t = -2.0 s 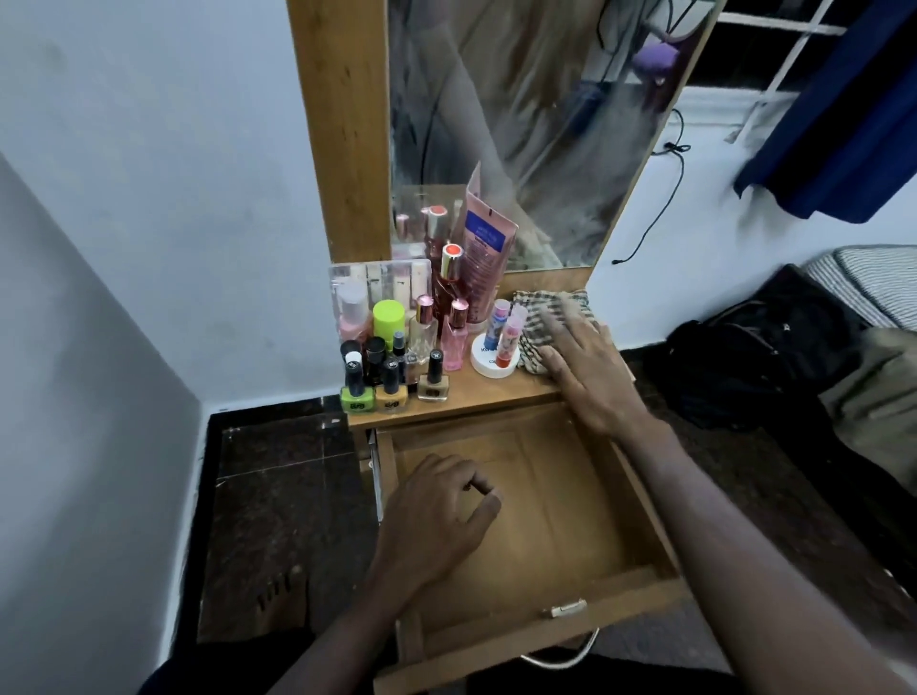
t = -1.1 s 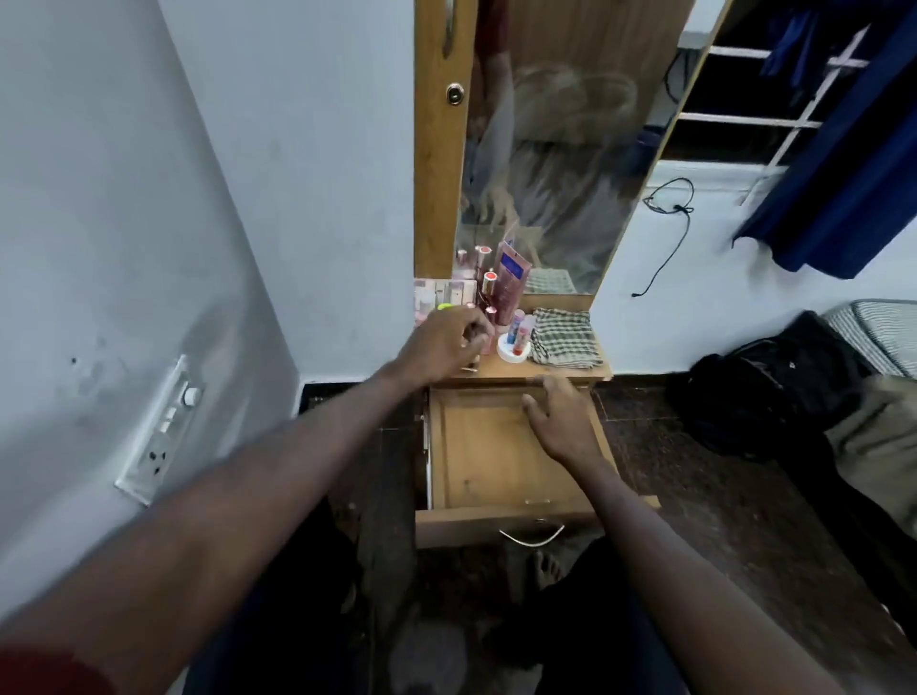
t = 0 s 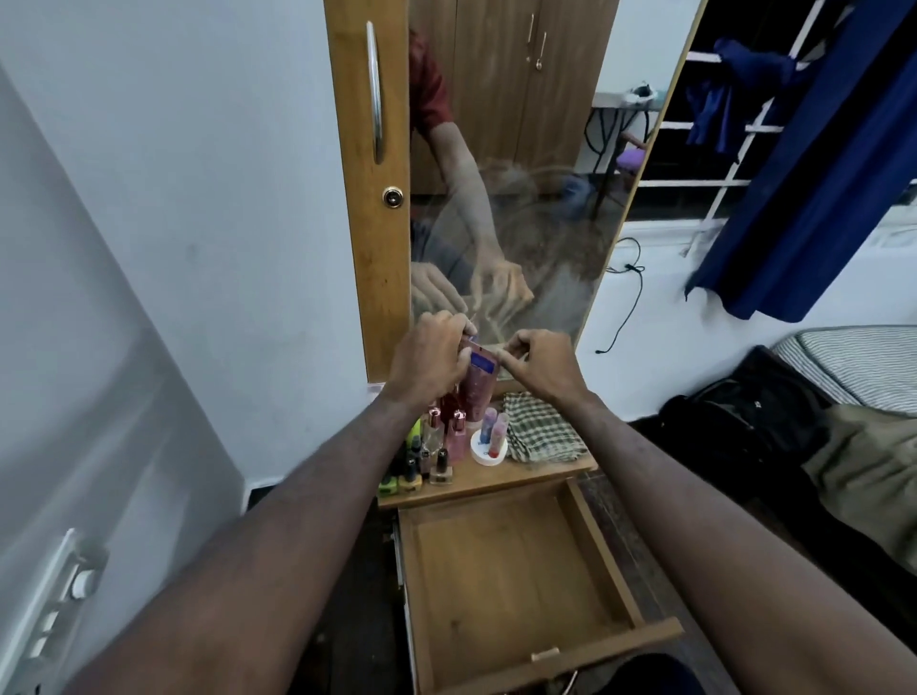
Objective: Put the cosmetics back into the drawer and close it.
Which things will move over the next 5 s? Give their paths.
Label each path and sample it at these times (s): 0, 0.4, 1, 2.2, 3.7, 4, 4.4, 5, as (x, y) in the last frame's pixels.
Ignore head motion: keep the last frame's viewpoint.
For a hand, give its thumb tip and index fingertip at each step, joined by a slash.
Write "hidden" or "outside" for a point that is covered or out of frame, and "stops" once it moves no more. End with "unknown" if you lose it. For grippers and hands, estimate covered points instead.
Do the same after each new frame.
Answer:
pink Vaseline lotion tube: (480, 384) (498, 367) (558, 458) (553, 546) (565, 555) stops
clear plastic cosmetics case: (400, 401) (400, 401) (400, 401) (400, 401) (393, 396) (349, 373) (451, 466) (474, 553)
left hand: (469, 342)/(472, 330) (493, 365)/(483, 341) (573, 498)/(553, 454) (559, 535)/(547, 542) (365, 403)/(358, 396) (316, 379)/(304, 371) (401, 466)/(396, 462) (448, 580)/(436, 547)
right hand: (492, 354)/(506, 361) (517, 335)/(523, 343) (571, 439)/(589, 461) (579, 536)/(589, 527) (477, 553)/(470, 534) (484, 546)/(477, 529) (524, 526)/(496, 518) (496, 547)/(487, 551)

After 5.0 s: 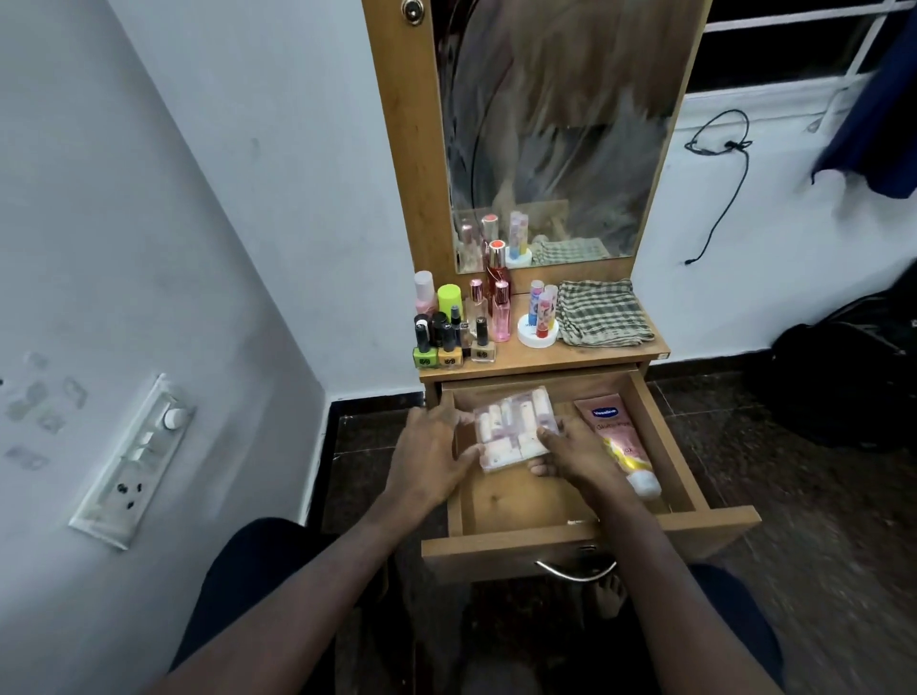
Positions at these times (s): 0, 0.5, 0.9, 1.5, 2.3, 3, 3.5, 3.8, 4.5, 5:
clear plastic cosmetics case: (516, 428) (497, 428) (494, 445) stops
red perfume bottle: (496, 272) (496, 272) (496, 272) (505, 275) (548, 196) (530, 423) (494, 414) (493, 418) (484, 419) (484, 419)
left hand: (484, 447)/(475, 416) (486, 391)/(486, 387) (502, 238)/(484, 229) (515, 258)/(491, 264) (556, 147)/(528, 168) (555, 385)/(536, 385) (487, 433)/(474, 401) (485, 429)/(470, 395) (425, 352)/(403, 321) (415, 349)/(405, 342)
right hand: (540, 427)/(530, 429) (510, 442)/(517, 441) (529, 421)/(551, 413) (542, 410)/(557, 398) (570, 350)/(583, 338) (526, 410)/(551, 406) (502, 421)/(509, 426) (506, 421)/(513, 438) (459, 363)/(464, 321) (447, 353)/(451, 341)

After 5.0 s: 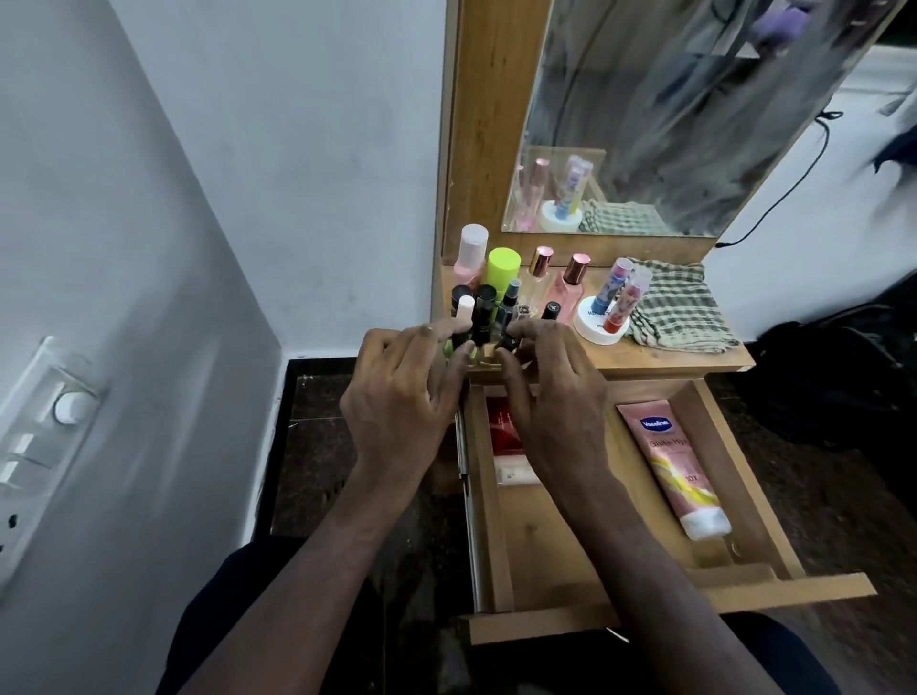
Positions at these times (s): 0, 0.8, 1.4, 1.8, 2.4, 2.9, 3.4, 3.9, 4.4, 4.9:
green nail polish bottle: (456, 348) (523, 551) (529, 566) (525, 577) stops
yellow nail polish bottle: (504, 345) (558, 550) (565, 565) (558, 574) stops
dark nail polish with white cap: (464, 314) (464, 314) (464, 314) (464, 314) (464, 314) (456, 330) (511, 444) (527, 534) (519, 558) (519, 558)
black nail polish bottle: (483, 320) (483, 320) (483, 320) (483, 320) (483, 320) (481, 332) (555, 447) (554, 533) (538, 548) (536, 553)
left hand: (464, 341)/(444, 327) (553, 532)/(552, 499) (553, 578)/(538, 547) (555, 569)/(538, 532) (458, 354)/(445, 309) (458, 328)/(450, 310) (516, 426)/(509, 404) (544, 541)/(548, 506) (540, 545)/(536, 526) (467, 377)/(460, 339)
right hand: (508, 351)/(516, 335) (568, 539)/(560, 524) (580, 565)/(578, 552) (568, 556)/(560, 538) (539, 405)/(546, 347) (483, 333)/(488, 306) (567, 432)/(563, 417) (560, 520)/(555, 501) (549, 522)/(547, 533) (550, 434)/(543, 405)

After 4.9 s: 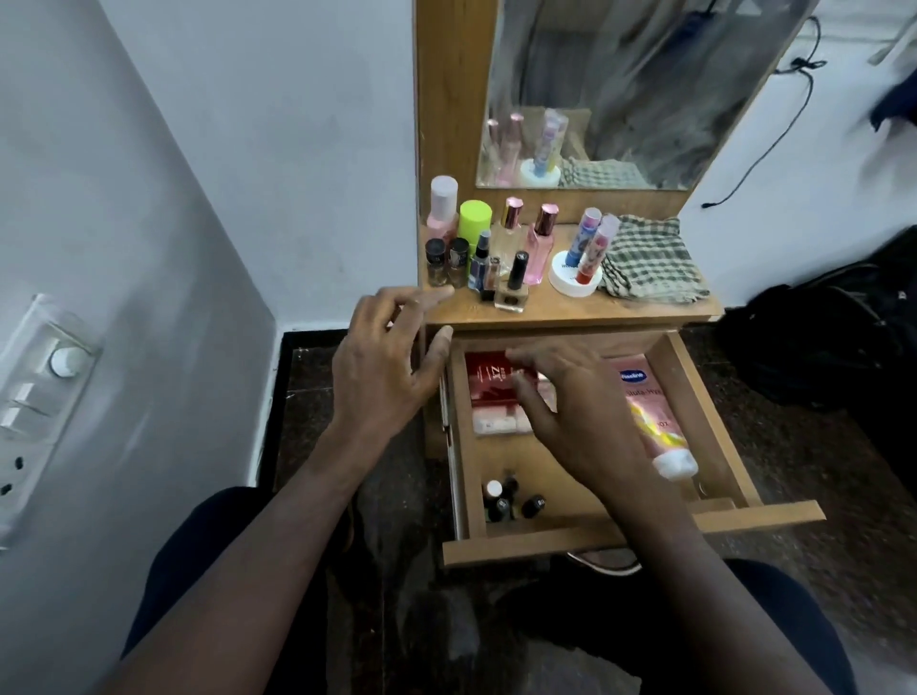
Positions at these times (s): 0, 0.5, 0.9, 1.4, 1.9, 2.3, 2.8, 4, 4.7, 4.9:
small jar with black cap: (437, 261) (435, 261) (425, 277) (495, 434) (489, 469) stops
small jar with black cap: (458, 261) (456, 263) (453, 282) (527, 425) (506, 464) stops
pink bottle with pale cap: (443, 209) (443, 209) (443, 209) (443, 209) (443, 209) (443, 209) (440, 217) (431, 273) (582, 418) (583, 421)
lime green bottle: (474, 224) (474, 224) (474, 224) (474, 224) (474, 224) (474, 224) (474, 224) (542, 167) (623, 414) (608, 424)
left hand: (440, 324)/(432, 289) (439, 278)/(416, 246) (429, 290)/(410, 260) (501, 448)/(498, 413) (495, 459)/(493, 439) (480, 375)/(483, 377) (444, 249)/(412, 216) (442, 308)/(424, 279) (585, 418)/(572, 407) (586, 417)/(570, 410)
right hand: (519, 376)/(513, 350) (466, 265)/(473, 240) (450, 288)/(460, 264) (524, 438)/(527, 396) (523, 470)/(508, 436) (533, 439)/(516, 417) (470, 206)/(480, 180) (570, 137)/(562, 102) (627, 372)/(628, 374) (601, 381)/(607, 385)

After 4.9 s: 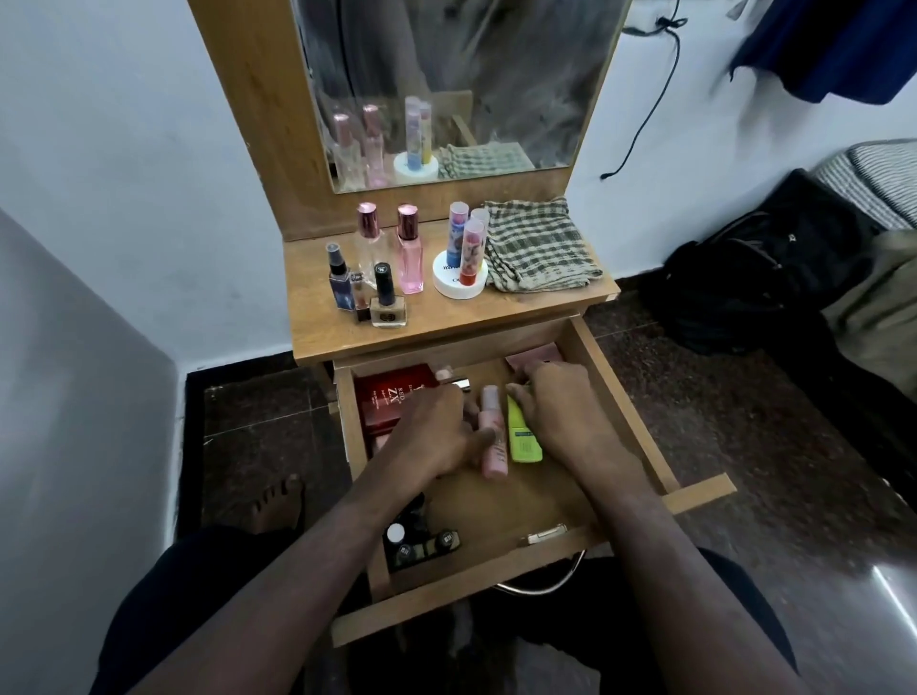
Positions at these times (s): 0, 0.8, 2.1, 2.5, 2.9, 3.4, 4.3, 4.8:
pink bottle with pale cap: (493, 431) (494, 420) (473, 396) stops
lime green bottle: (523, 427) (511, 390) (504, 379) stops
clear perfume bottle with rose cap: (371, 242) (371, 242) (371, 242) (366, 222) (371, 176) (510, 457) (530, 471) (527, 474)
pink perfume bottle with rose cap: (410, 251) (410, 251) (410, 251) (402, 238) (457, 205) (554, 458) (560, 469) (560, 470)
left hand: (497, 426)/(482, 420) (496, 443)/(488, 409) (382, 211)/(345, 186) (387, 218)/(348, 202) (406, 181)/(345, 107) (520, 446)/(501, 415) (540, 477)/(511, 469) (530, 481)/(507, 466)
right hand: (509, 383)/(517, 385) (520, 425)/(510, 380) (397, 250)/(406, 194) (386, 252)/(395, 200) (439, 207)/(498, 135) (519, 451)/(535, 397) (544, 436)/(544, 408) (523, 439)/(519, 424)

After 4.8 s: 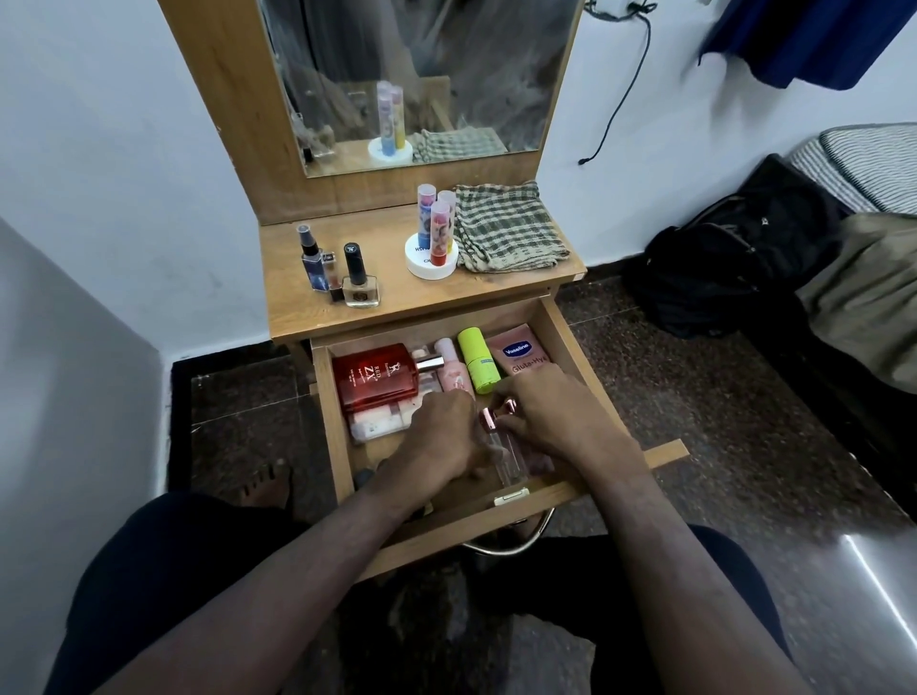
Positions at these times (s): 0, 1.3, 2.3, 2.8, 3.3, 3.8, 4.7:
clear perfume bottle with rose cap: (500, 447) (512, 464) (512, 464) (512, 464) hidden hidden hidden
pink perfume bottle with rose cap: (527, 440) hidden (498, 412) stops
small blue spray bottle: (308, 261) (308, 261) (416, 437) (412, 484) stops
clear nail polish with black cap: (360, 282) (360, 282) (456, 481) (450, 496) stops
small lipstick in clear case: (332, 278) (332, 278) (332, 278) (332, 278) (332, 278) (355, 294) (414, 452)
left hand: (501, 453)/(480, 439) (302, 253)/(291, 198) (422, 418)/(428, 390) (417, 483)/(431, 460) (350, 320)/(346, 305) (366, 301)/(364, 267) (388, 379)/(386, 398)
right hand: (493, 412)/(489, 399) (355, 263)/(349, 211) (456, 472)/(449, 460) (454, 427)/(454, 433) (436, 415)/(439, 421) (430, 394)/(426, 390) (414, 463)/(414, 451)

